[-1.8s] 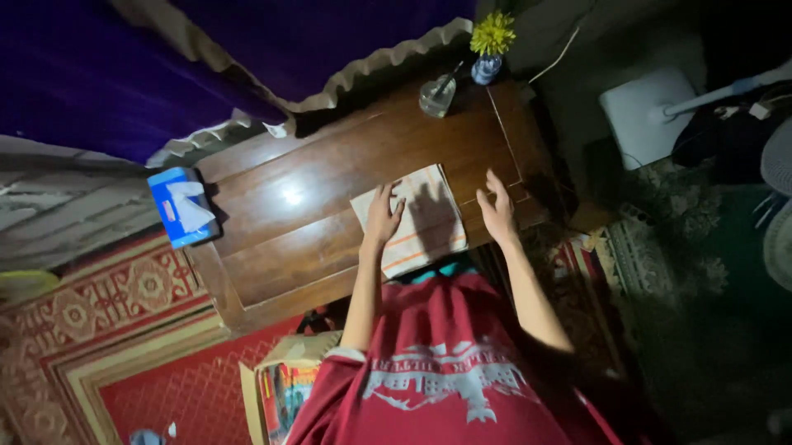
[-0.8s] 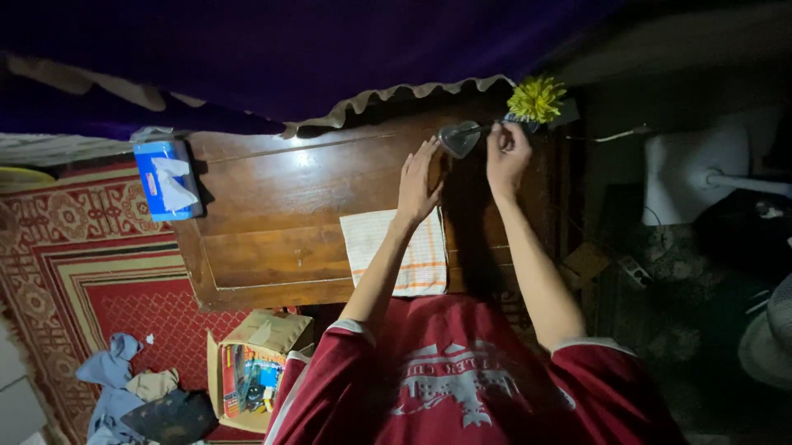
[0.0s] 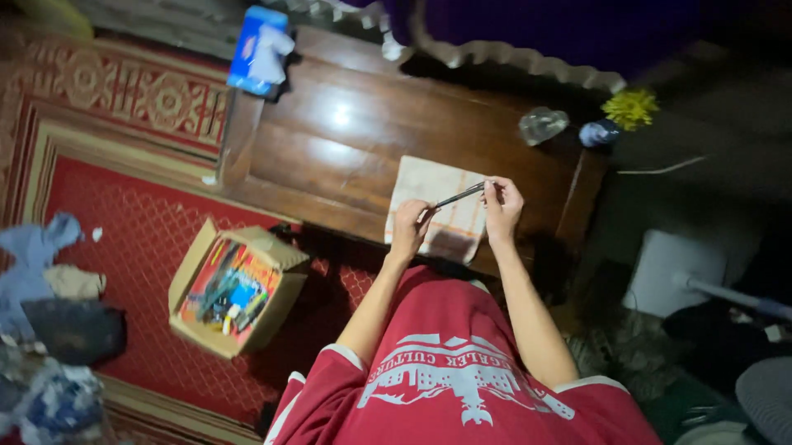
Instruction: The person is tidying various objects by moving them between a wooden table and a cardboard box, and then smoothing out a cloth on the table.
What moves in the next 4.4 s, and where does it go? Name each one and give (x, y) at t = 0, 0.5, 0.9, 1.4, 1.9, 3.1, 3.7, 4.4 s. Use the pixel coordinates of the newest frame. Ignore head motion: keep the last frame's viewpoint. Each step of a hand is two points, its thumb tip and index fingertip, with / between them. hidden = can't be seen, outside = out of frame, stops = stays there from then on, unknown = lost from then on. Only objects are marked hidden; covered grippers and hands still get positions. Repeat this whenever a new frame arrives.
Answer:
black pen: (455, 198) (329, 264) (248, 307) (207, 360) (231, 344) (241, 338) stops
left hand: (434, 211)/(431, 207) (310, 287)/(305, 282) (225, 340)/(219, 339) (174, 398)/(168, 399) (191, 373)/(190, 368) (202, 336)/(177, 315) (270, 303)/(260, 283) (384, 271)/(393, 252)
right hand: (489, 181)/(488, 179) (344, 241)/(345, 247) (249, 282)/(250, 283) (206, 338)/(208, 340) (232, 328)/(236, 325) (230, 308)/(229, 288) (355, 292)/(369, 276) (448, 292)/(470, 282)

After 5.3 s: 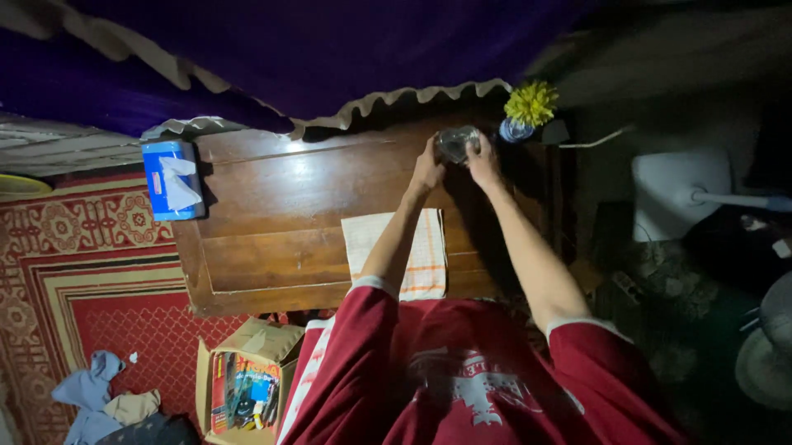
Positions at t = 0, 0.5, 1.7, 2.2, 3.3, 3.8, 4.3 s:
heart-shaped glass dish: (457, 145) (436, 162) (311, 282) (273, 352) (236, 376) (234, 355) (238, 352)
left hand: (440, 163)/(436, 130) (421, 171)/(413, 152) (301, 297)/(295, 290) (271, 362)/(268, 355) (234, 409)/(218, 401) (241, 408)/(233, 395) (242, 414)/(226, 401)
right hand: (466, 141)/(477, 126) (443, 164)/(456, 148) (315, 278)/(314, 257) (268, 353)/(269, 339) (231, 372)/(239, 354) (232, 346)/(241, 340) (241, 342)/(249, 336)

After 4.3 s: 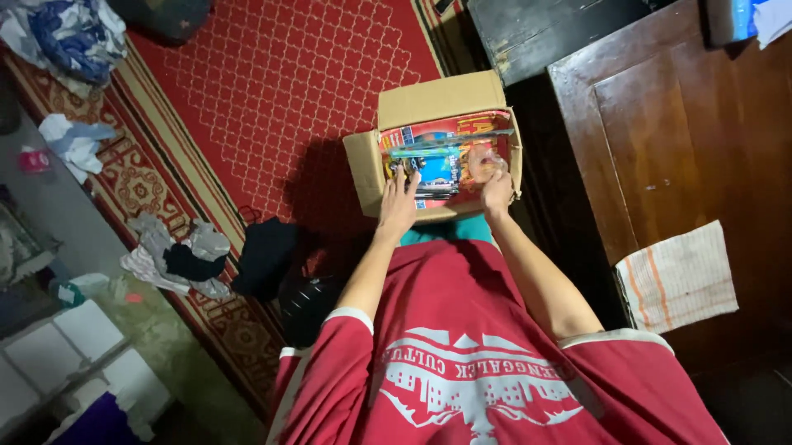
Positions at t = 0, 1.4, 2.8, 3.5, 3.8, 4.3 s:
heart-shaped glass dish: (483, 163) (449, 155) stops
blue and white vase with yellow flower: outside outside outside outside outside (786, 332)
left hand: (409, 200)/(415, 173) (480, 246)/(470, 196) (687, 315)/(733, 299) (752, 338)/outside (785, 344)/outside outside
right hand: (501, 166)/(497, 164) (548, 238)/(580, 205) (740, 363)/(745, 353) (734, 350)/(761, 356) (751, 349)/(784, 353) (743, 336)/(772, 336)

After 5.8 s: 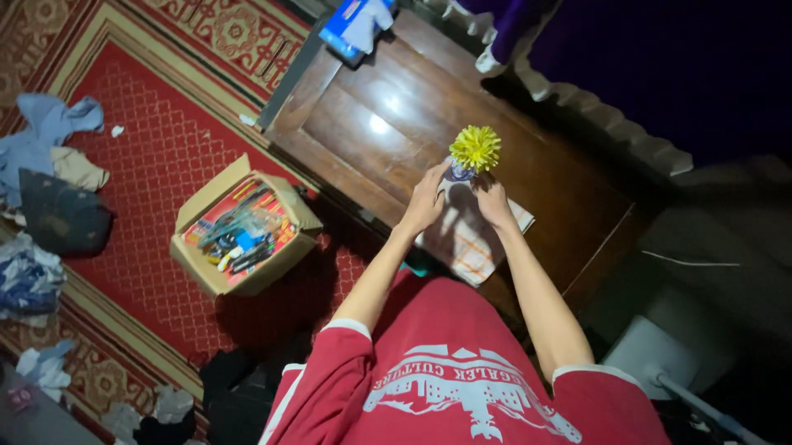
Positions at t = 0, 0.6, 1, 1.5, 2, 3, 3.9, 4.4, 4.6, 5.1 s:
blue and white vase with yellow flower: (467, 162) (315, 198) (255, 220) (223, 216) (189, 225) (206, 222) (210, 219) (203, 219) (210, 219) (193, 215)
left hand: (441, 193)/(448, 161) (312, 226)/(304, 200) (272, 245)/(258, 227) (226, 247)/(210, 234) (186, 248)/(187, 237) (196, 242)/(180, 231) (193, 244)/(161, 212) (205, 246)/(179, 217) (205, 244)/(178, 215) (202, 241)/(171, 215)
right hand: (474, 180)/(473, 178) (336, 209)/(338, 207) (265, 231)/(272, 227) (240, 218)/(236, 210) (211, 224)/(203, 222) (221, 229)/(228, 228) (217, 227)/(224, 221) (215, 197)/(210, 170) (219, 198)/(219, 171) (209, 202)/(193, 176)

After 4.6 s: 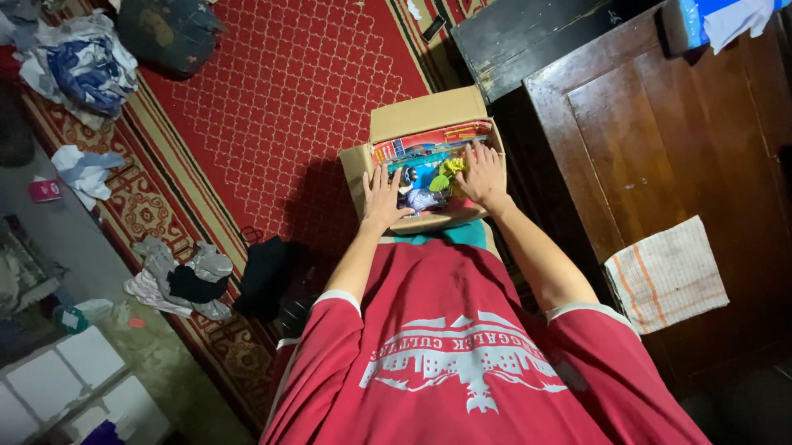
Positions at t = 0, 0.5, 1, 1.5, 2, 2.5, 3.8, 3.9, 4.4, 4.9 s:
blue and white vase with yellow flower: (434, 190) (434, 188) (440, 192) (446, 190) (480, 223) stops
white cloth with orange stripes: (666, 274) (666, 274) (666, 274) (666, 274) (666, 274) (666, 274) (694, 269) (720, 262) (745, 236) (645, 212)
left hand: (413, 213)/(397, 167) (414, 209)/(395, 167) (410, 204)/(406, 174) (413, 208)/(415, 184) (465, 229)/(473, 197) (555, 259)/(573, 231) (697, 264)/(726, 247) (724, 258)/(756, 238) (741, 238)/(767, 213) (634, 225)/(641, 196)
right hand: (457, 174)/(470, 144) (458, 181)/(463, 148) (466, 190)/(470, 185) (477, 188)/(479, 182) (566, 248)/(578, 240) (620, 287)/(618, 273) (707, 286)/(740, 288) (727, 281)/(762, 282) (763, 254)/outside (668, 231)/(697, 210)

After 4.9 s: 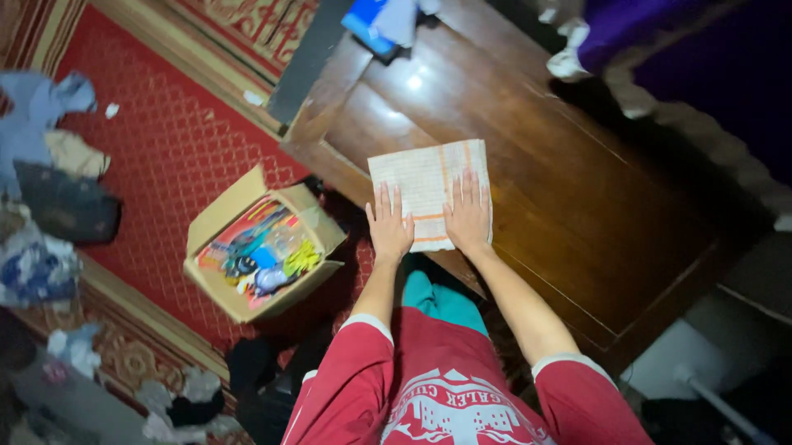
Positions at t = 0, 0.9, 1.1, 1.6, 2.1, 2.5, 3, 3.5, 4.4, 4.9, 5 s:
white cloth with orange stripes: (431, 195) (372, 151) (414, 186) (471, 221) (504, 118) (489, 144) (477, 211) (511, 234) (655, 254) (659, 321) (646, 330)
left hand: (411, 215)/(395, 187) (353, 172)/(333, 145) (393, 204)/(380, 174) (448, 232)/(448, 200) (480, 132)/(480, 92) (464, 171)/(456, 136) (456, 231)/(459, 203) (489, 246)/(503, 219) (639, 262)/(670, 238) (645, 334)/(674, 312) (633, 346)/(660, 324)
right hand: (444, 207)/(459, 176) (384, 157)/(390, 125) (427, 199)/(442, 171) (481, 235)/(509, 216) (516, 139)/(548, 110) (503, 158)/(525, 127) (490, 229)/(513, 205) (522, 252)/(554, 237) (668, 278)/(713, 271) (673, 346)/(714, 345) (663, 353)/(704, 352)

